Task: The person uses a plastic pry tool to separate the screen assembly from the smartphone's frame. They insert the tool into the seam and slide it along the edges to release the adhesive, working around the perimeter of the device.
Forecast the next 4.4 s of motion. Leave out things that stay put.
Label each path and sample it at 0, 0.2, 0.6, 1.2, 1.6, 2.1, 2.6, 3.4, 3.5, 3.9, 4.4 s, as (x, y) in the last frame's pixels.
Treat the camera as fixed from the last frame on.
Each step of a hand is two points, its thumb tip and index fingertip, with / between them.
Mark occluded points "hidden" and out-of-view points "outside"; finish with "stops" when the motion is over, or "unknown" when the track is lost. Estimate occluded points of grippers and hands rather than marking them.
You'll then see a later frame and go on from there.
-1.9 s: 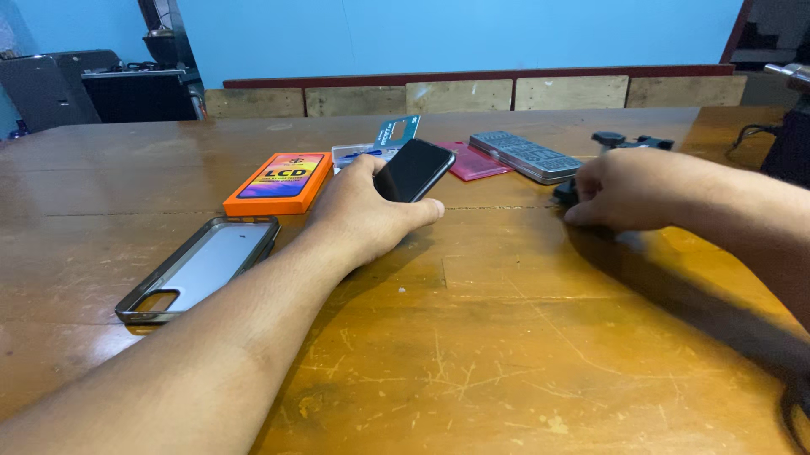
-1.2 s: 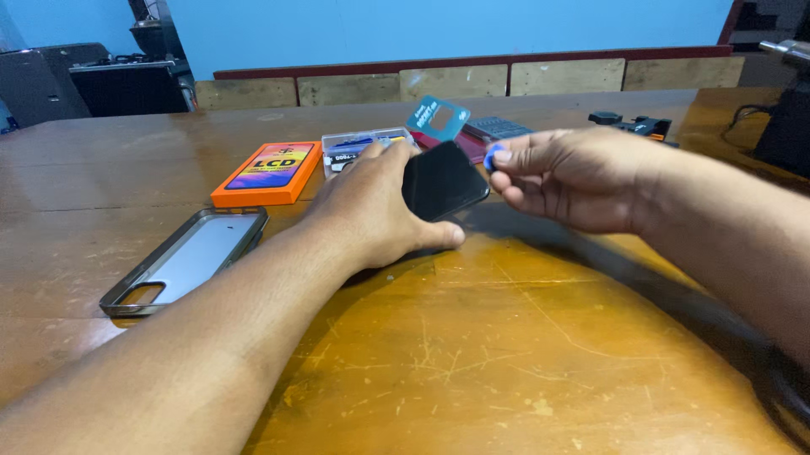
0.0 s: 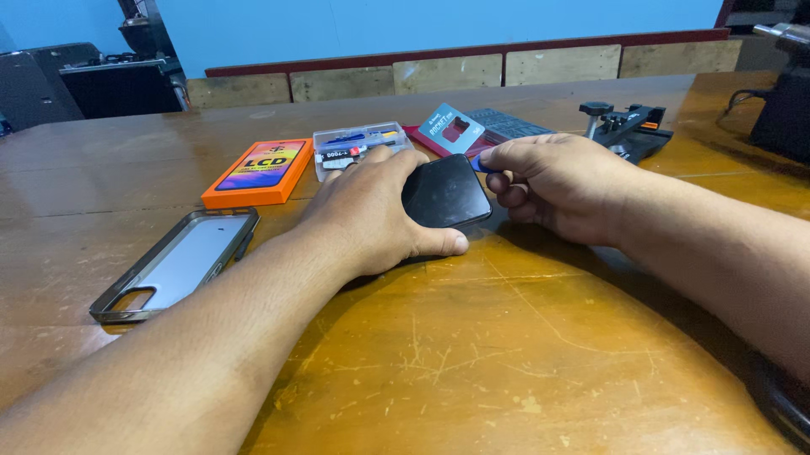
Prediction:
black smartphone: (440, 195) (441, 195) (440, 194) (434, 192) (432, 191) (428, 190) (428, 189) (419, 182) (415, 179) stops
blue plastic pry pick: (478, 163) (479, 166) (479, 168) (478, 172) (478, 175) (477, 179) (478, 181) (473, 180) (471, 177) stops
teal SIM holder card: (451, 129) (451, 133) (446, 137) (432, 140) (428, 141) (422, 143) (421, 143) (405, 137) (401, 135) (396, 135) (393, 137)
left hand: (463, 254)/(429, 167) (463, 253)/(430, 167) (461, 248)/(426, 172) (459, 245)/(425, 161) (459, 243)/(422, 166) (457, 240)/(419, 168) (458, 238)/(416, 170) (453, 224)/(409, 176) (451, 221)/(412, 179) (447, 214)/(409, 183) (445, 213)/(413, 189)
right hand: (484, 156)/(488, 169) (485, 157)/(488, 171) (484, 160)/(490, 172) (482, 162)/(491, 177) (483, 163)/(484, 179) (482, 165)/(486, 184) (484, 168)/(488, 184) (480, 169)/(491, 182) (477, 168)/(489, 179) (473, 167)/(479, 178) (468, 167)/(474, 181)

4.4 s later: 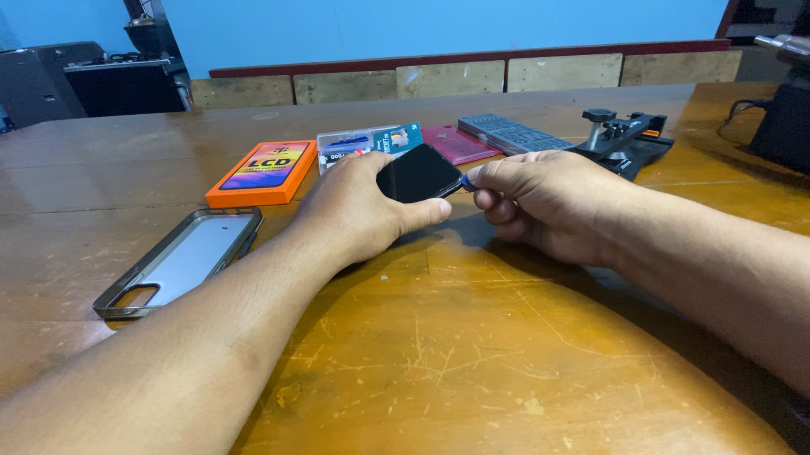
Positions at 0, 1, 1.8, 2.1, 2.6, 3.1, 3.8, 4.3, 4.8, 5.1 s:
black smartphone: (414, 179) (416, 188) (418, 188) (425, 176) (426, 144) (440, 147) (437, 156) (436, 163) stops
blue plastic pry pick: (468, 182) (469, 184) (468, 185) (458, 190) (505, 130) (500, 89) (490, 118) (492, 131) (495, 142) (495, 143)
teal SIM holder card: (397, 139) (392, 148) (393, 152) (392, 141) (396, 73) (423, 60) (420, 80) (422, 93) (420, 102) (417, 104)
left hand: (449, 216)/(417, 191) (439, 229)/(411, 207) (442, 227)/(414, 211) (451, 209)/(425, 198) (445, 198)/(402, 104) (448, 208)/(428, 97) (442, 218)/(421, 113) (444, 225)/(419, 122) (442, 226)/(416, 129) (444, 223)/(417, 131)
right hand: (472, 171)/(477, 184) (477, 169)/(475, 187) (471, 174)/(471, 189) (463, 176)/(459, 190) (512, 118)/(498, 135) (510, 77)/(502, 97) (497, 108)/(491, 134) (497, 122)/(493, 150) (497, 135)/(496, 160) (498, 136)/(499, 162)

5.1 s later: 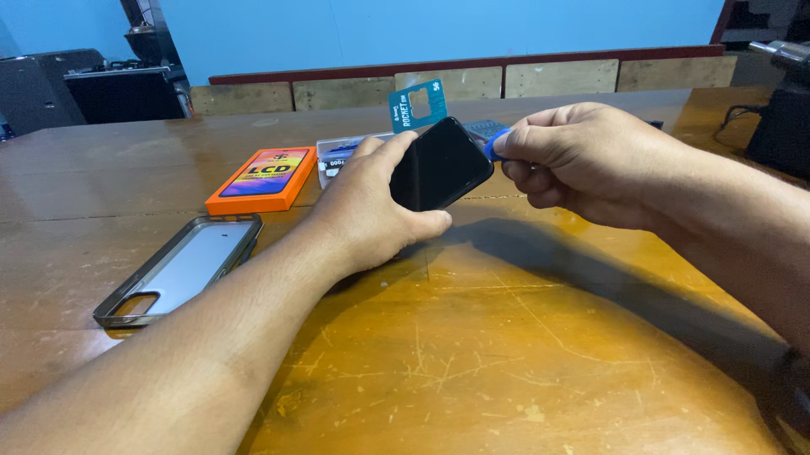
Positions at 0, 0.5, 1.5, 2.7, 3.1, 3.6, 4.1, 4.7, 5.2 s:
blue plastic pry pick: (496, 144) (492, 148) (493, 150) (489, 134) (492, 141) (486, 150) (477, 178) stops
teal SIM holder card: (418, 106) (410, 110) (408, 122) (395, 126) (398, 125) (398, 130) (399, 134) stops
left hand: (446, 225)/(418, 133) (448, 220)/(409, 138) (452, 220)/(414, 152) (459, 209)/(424, 168) (462, 211)/(423, 168) (459, 213)/(422, 167) (458, 217)/(427, 172) (457, 222)/(423, 170) (456, 222)/(427, 185)
right hand: (499, 137)/(501, 164) (498, 142)/(495, 165) (499, 142)/(500, 159) (486, 138)/(476, 145) (490, 143)/(478, 158) (486, 152)/(474, 171) (484, 158)/(469, 181) (483, 165)/(474, 190) (480, 169)/(471, 190)

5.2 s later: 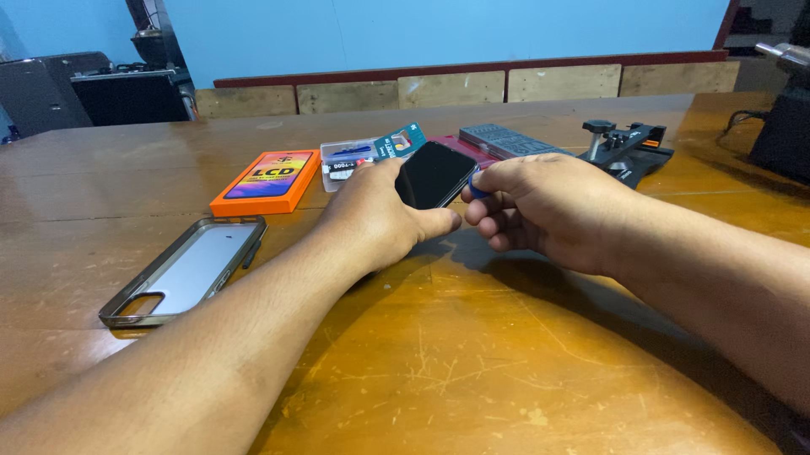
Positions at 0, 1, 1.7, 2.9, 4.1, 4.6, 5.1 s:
black smartphone: (430, 181) (433, 183) (429, 183) (432, 216) (429, 215) (428, 224) (429, 225)
blue plastic pry pick: (477, 187) (479, 192) (480, 190) (492, 185) hidden (484, 217) (483, 220)
left hand: (455, 227)/(427, 190) (460, 229)/(424, 192) (464, 225)/(428, 190) (473, 220)/(445, 201) (475, 216)/(457, 204) (457, 200)/(446, 201) (439, 199)/(443, 201)
right hand: (479, 176)/(470, 196) (476, 178)/(475, 210) (478, 170)/(479, 197) (492, 168)/(495, 200) (476, 186)/(484, 218) (473, 193)/(481, 229) (468, 197)/(482, 234)

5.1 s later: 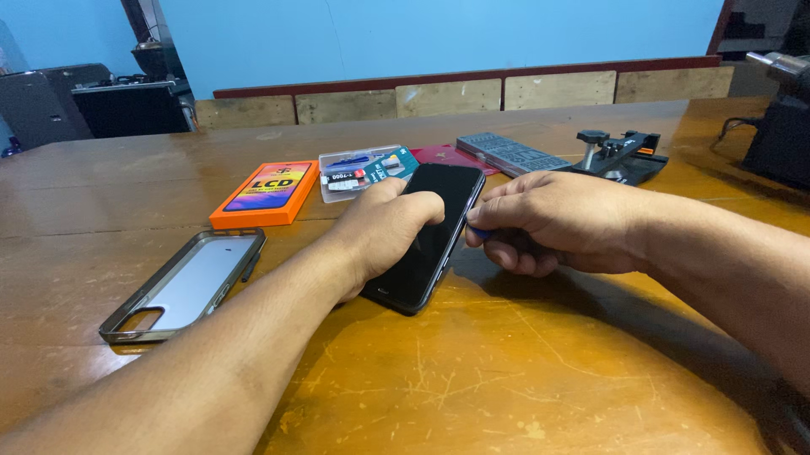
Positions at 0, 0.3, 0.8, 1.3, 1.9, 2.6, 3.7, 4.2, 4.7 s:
black smartphone: (427, 236) (427, 237) (428, 236) (428, 237) (428, 238) (427, 232) (413, 200) (411, 198) (404, 188)
blue plastic pry pick: (480, 231) (479, 234) (477, 242) (472, 255) (469, 265) (460, 276) hidden (436, 231) (440, 218)
teal SIM holder card: (391, 166) (391, 166) (393, 166) (395, 166) (397, 166) (394, 160) (359, 142) (357, 143) (348, 145)
left hand: (436, 211)/(441, 212) (436, 209)/(443, 212) (436, 209)/(445, 211) (438, 211)/(443, 210) (460, 215)/(443, 212) (473, 211)/(449, 209) (454, 180)/(423, 172) (451, 174)/(419, 170) (442, 161)/(416, 176)
right hand: (465, 209)/(479, 245) (465, 211)/(479, 246) (462, 219)/(480, 255) (461, 232)/(475, 270) (455, 246)/(471, 281) (448, 258)/(460, 287) (425, 237)/(458, 274) (427, 234)/(453, 273) (423, 226)/(437, 258)

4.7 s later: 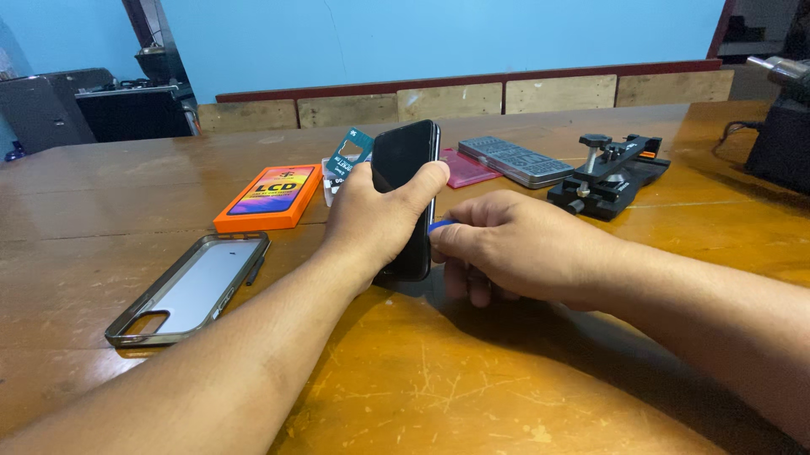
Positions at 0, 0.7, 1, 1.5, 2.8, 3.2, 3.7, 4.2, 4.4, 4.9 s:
black smartphone: (405, 195) (416, 206) (425, 212) (424, 217) (416, 208) (411, 201) (433, 207) (441, 208) (441, 210) (446, 198)
blue plastic pry pick: (440, 225) (483, 171) (476, 173) (463, 197) hidden (433, 221) (505, 236) (507, 208) (513, 197) (514, 192)
teal SIM holder card: (349, 153) (361, 146) (373, 144) (370, 147) (362, 143) (361, 148) (395, 139) (406, 143) (411, 147) (423, 145)
left hand: (442, 169)/(417, 183) (454, 183)/(422, 180) (473, 191)/(444, 178) (439, 176)/(428, 183) (460, 174)/(420, 177) (453, 167)/(419, 182) (480, 202)/(440, 188) (487, 214)/(453, 199) (489, 221)/(451, 187) (485, 225)/(439, 181)
right hand: (424, 233)/(438, 265) (480, 165)/(480, 205) (475, 158)/(481, 205) (454, 186)/(474, 229) (442, 206)/(458, 246) (427, 221)/(445, 256) (486, 210)/(499, 243) (498, 182)/(490, 206) (503, 160)/(495, 184) (505, 158)/(491, 181)

